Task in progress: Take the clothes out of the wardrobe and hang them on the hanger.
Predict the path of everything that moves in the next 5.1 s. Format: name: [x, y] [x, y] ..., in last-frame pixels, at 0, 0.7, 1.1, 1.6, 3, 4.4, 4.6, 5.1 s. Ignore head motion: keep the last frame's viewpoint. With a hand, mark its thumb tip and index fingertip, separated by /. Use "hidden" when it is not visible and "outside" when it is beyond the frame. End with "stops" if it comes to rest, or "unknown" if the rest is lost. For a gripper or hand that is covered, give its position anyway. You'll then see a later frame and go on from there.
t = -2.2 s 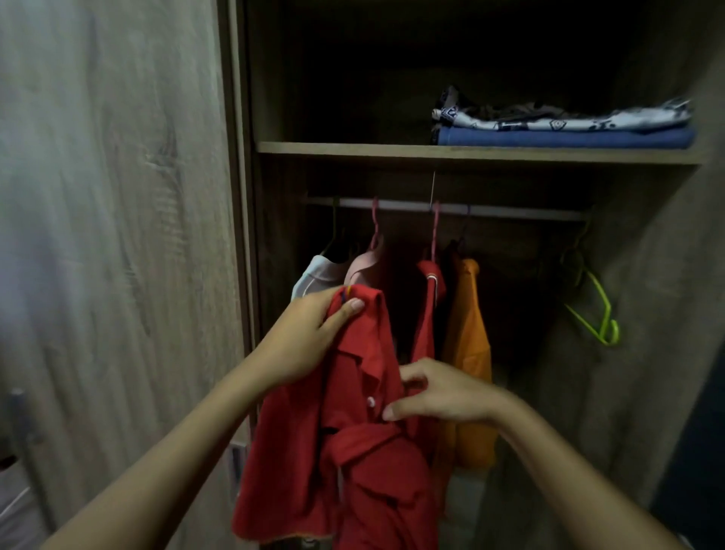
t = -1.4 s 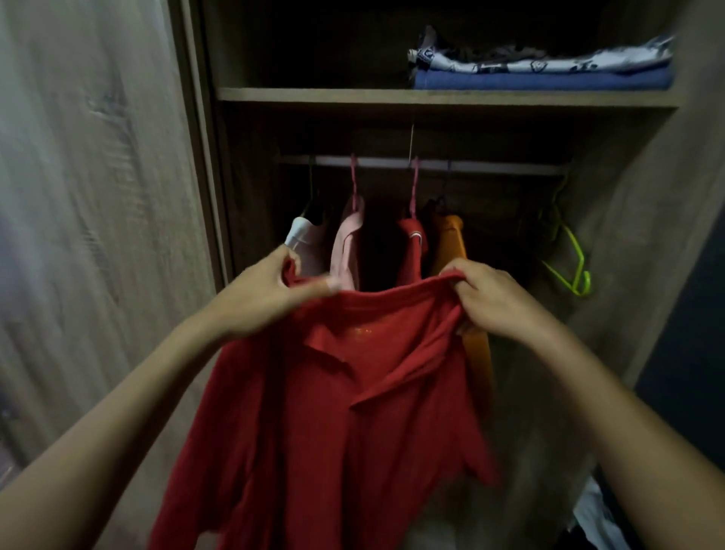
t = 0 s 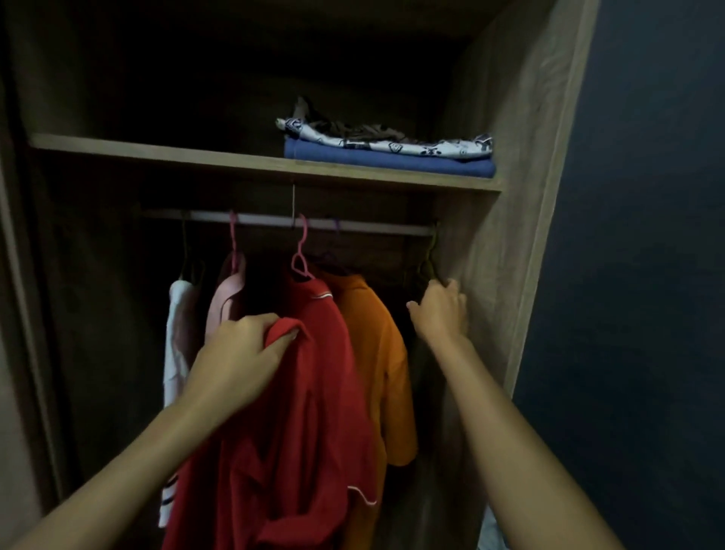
red polo shirt: [266, 454] [272, 429] [251, 443] [253, 490] outside outside outside [418, 472]
lime green hanger: [431, 270] [413, 298] [430, 289] [415, 360] [302, 463] [424, 410] [441, 396] [426, 352]
red shirt with white trim: [334, 369] [334, 369] [334, 369] [334, 369] [334, 369] [334, 369] [312, 438] [325, 416]
orange shirt: [379, 380] [379, 380] [379, 380] [379, 380] [379, 380] [379, 380] [385, 387] [361, 407]
left hand: [294, 326]/[286, 341] [274, 328]/[279, 333] [269, 334]/[274, 340] [256, 346]/[259, 347] [203, 407]/[195, 408] [320, 392]/[334, 361] [382, 353]/[396, 320] [363, 340]/[349, 342]
right hand: [413, 300]/[430, 289] [413, 282]/[403, 281] [427, 264]/[418, 265] [391, 325]/[387, 334] [284, 453]/[279, 472] [360, 434]/[398, 406] [384, 447]/[437, 391] [407, 394]/[416, 350]

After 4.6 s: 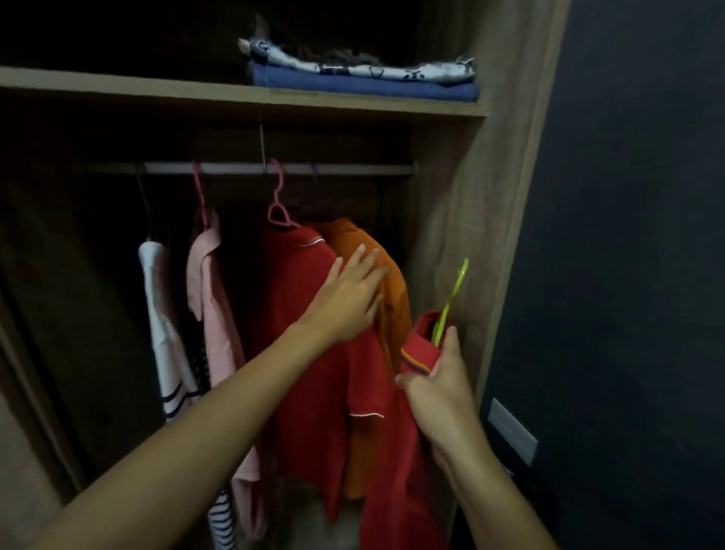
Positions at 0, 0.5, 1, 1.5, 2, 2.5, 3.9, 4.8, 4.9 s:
red polo shirt: [406, 459] [420, 393] [371, 325] [360, 341] [363, 351] [363, 343] [363, 343] [363, 343] hidden
lime green hanger: [443, 321] [420, 286] [365, 188] [355, 205] [351, 204] [351, 204] [351, 204] hidden hidden
wooden sliding wardrobe door: [23, 465] [23, 465] [23, 465] [23, 465] [23, 465] [23, 465] outside [184, 334] [220, 324]
red shirt with white trim: [317, 380] [324, 360] [287, 354] [301, 354] [306, 365] [301, 344] [301, 344] hidden hidden
orange shirt: [383, 323] [359, 347] [312, 346] [322, 341] [334, 354] [325, 333] [325, 333] hidden hidden
left hand: [378, 291]/[388, 258] [356, 282]/[341, 287] [312, 287]/[315, 235] [316, 273]/[308, 231] [312, 283]/[307, 240] [137, 350]/[112, 302] outside [304, 331]/[296, 288] [331, 329]/[324, 287]
right hand: [396, 372]/[437, 318] [408, 325]/[411, 284] [358, 214]/[348, 203] [359, 244]/[362, 217] [360, 292]/[373, 241] [213, 417]/[224, 364] [51, 488]/[66, 433] [318, 420]/[344, 382] [340, 414]/[367, 377]

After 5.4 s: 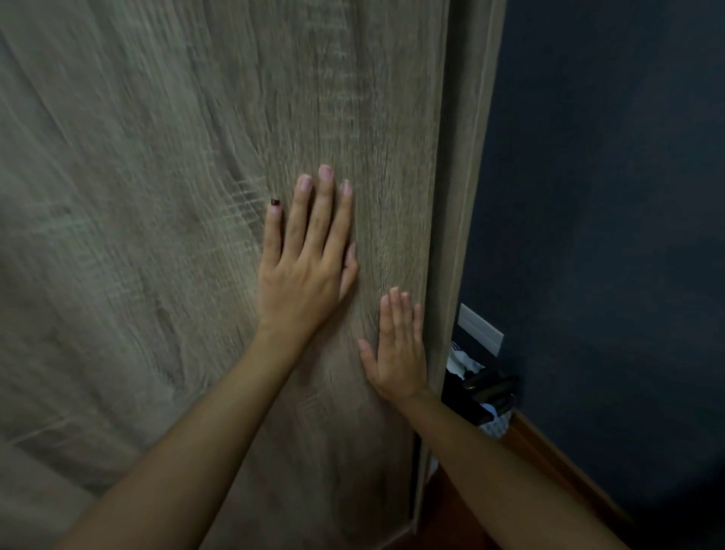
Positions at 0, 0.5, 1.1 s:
wooden sliding wardrobe door: [221, 272] [264, 273] [217, 320]
left hand: [352, 239]/[340, 182] [375, 234]/[365, 181] [370, 242]/[363, 185]
right hand: [363, 330]/[393, 290] [379, 324]/[408, 285] [386, 336]/[407, 288]

